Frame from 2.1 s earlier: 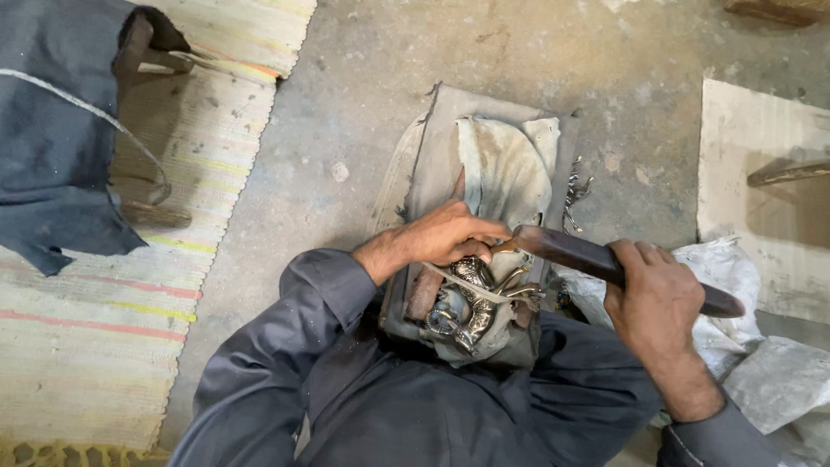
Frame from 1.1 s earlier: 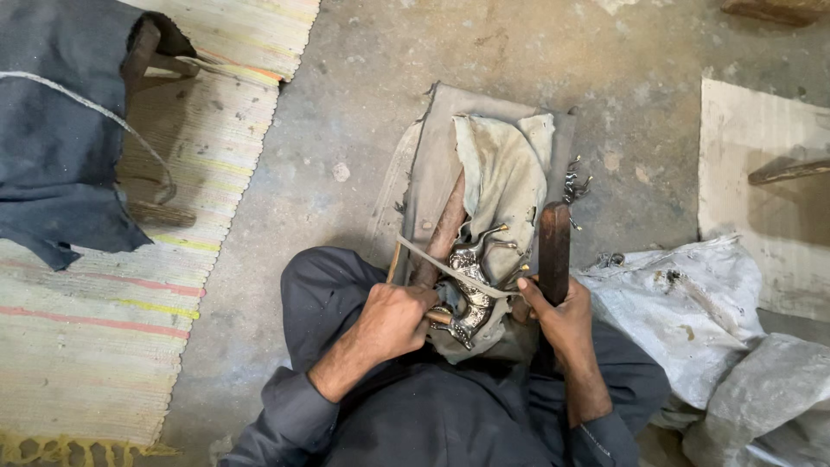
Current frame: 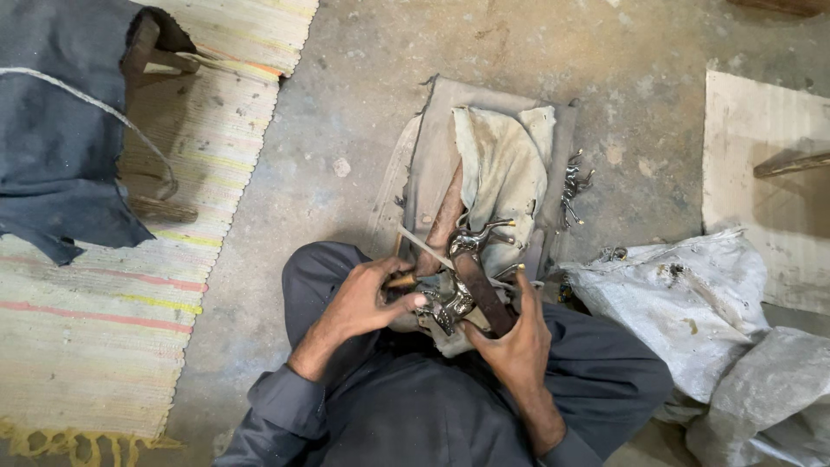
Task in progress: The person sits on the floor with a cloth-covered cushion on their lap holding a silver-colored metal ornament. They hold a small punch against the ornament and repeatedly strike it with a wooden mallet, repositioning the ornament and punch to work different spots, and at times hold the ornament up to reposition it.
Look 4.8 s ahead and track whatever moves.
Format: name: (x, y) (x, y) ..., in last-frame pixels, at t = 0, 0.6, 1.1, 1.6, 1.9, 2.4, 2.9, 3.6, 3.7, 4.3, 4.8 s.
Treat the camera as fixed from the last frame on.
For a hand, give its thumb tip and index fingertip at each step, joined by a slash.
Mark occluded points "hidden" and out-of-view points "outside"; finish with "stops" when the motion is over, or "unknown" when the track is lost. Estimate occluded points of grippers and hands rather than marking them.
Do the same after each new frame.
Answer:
dark wooden mallet stick: (490, 301) (528, 284) (515, 285) (523, 285) (522, 274) (518, 271) (532, 265) (527, 280) (525, 279) (521, 289) (523, 282)
small wooden-handled punch: (399, 282) (384, 310) (373, 314) (388, 304) (381, 324) (404, 357) (419, 310) (411, 257) (413, 263) (379, 209) hidden
silver deer ornament: (462, 278) (445, 278) (431, 285) (444, 285) (443, 290) (438, 271) (447, 249) stops
beige strap: (434, 254) (450, 274) (438, 290) (441, 280) (439, 283) (438, 280) (442, 273) (452, 279) (451, 280) (445, 215) (444, 214)
left hand: (423, 302)/(405, 267) (391, 313)/(397, 301) (362, 323)/(378, 296) (385, 313)/(399, 293) (398, 320)/(403, 307) (421, 322)/(415, 315) (424, 308)/(427, 282) (423, 275)/(418, 245) (419, 272)/(419, 257) (403, 224)/(398, 202) (449, 191)/(447, 170)
right hand: (463, 324)/(521, 270) (500, 305)/(519, 280) (492, 306)/(504, 290) (498, 306)/(506, 296) (496, 292)/(508, 284) (493, 292)/(503, 288) (505, 283)/(511, 273) (506, 288)/(506, 289) stops

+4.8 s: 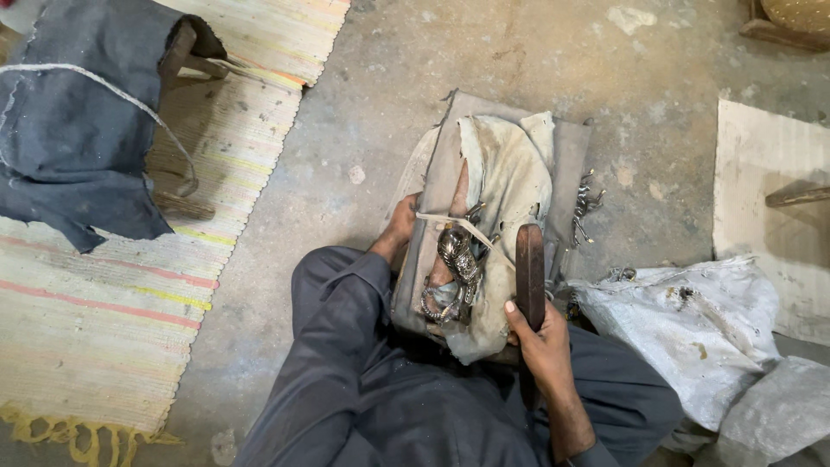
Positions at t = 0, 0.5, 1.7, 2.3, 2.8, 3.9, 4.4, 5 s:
dark wooden mallet stick: (530, 298) (532, 304) (540, 308) (563, 239) (586, 162) (593, 140) (592, 141) (536, 133)
small wooden-handled punch: hidden hidden (423, 220) (435, 218) (440, 229) (440, 219) (439, 222) (431, 227)
beige strap: (458, 222) (458, 222) (499, 247) stops
left hand: (460, 204)/(459, 184) (433, 214)/(430, 195) (435, 228)/(429, 208) (454, 227)/(436, 212) (459, 231)/(436, 214) (460, 231)/(440, 212) (460, 233)/(438, 217) (451, 232)/(427, 229)
right hand: (508, 306)/(511, 310) (509, 306)/(512, 315) (521, 313)/(515, 305) (542, 265)/(547, 240) (556, 177)/(521, 154) (558, 162)/(537, 134) (561, 157)/(544, 135) (529, 153)/(500, 127)

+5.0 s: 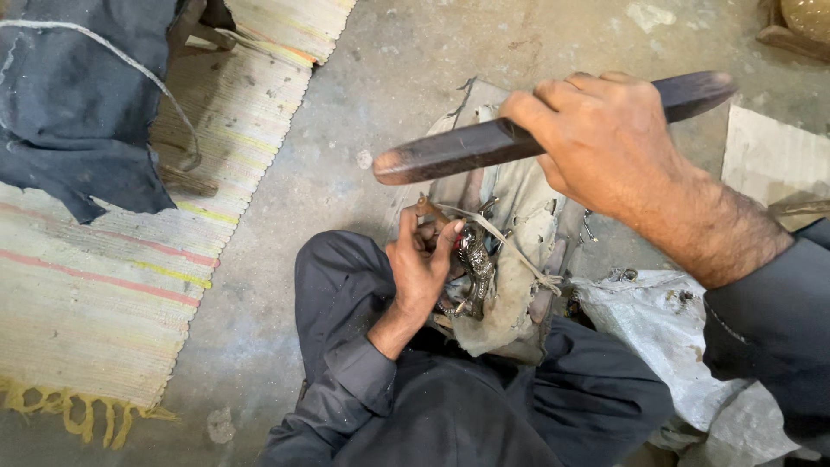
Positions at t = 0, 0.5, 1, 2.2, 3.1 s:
dark wooden mallet stick: (555, 127) (552, 129) (572, 126) (585, 127) (546, 149)
right hand: (545, 147)/(519, 119) (526, 144)/(504, 118) (527, 142)/(508, 126) (522, 148)/(509, 131) (538, 163)/(516, 136)

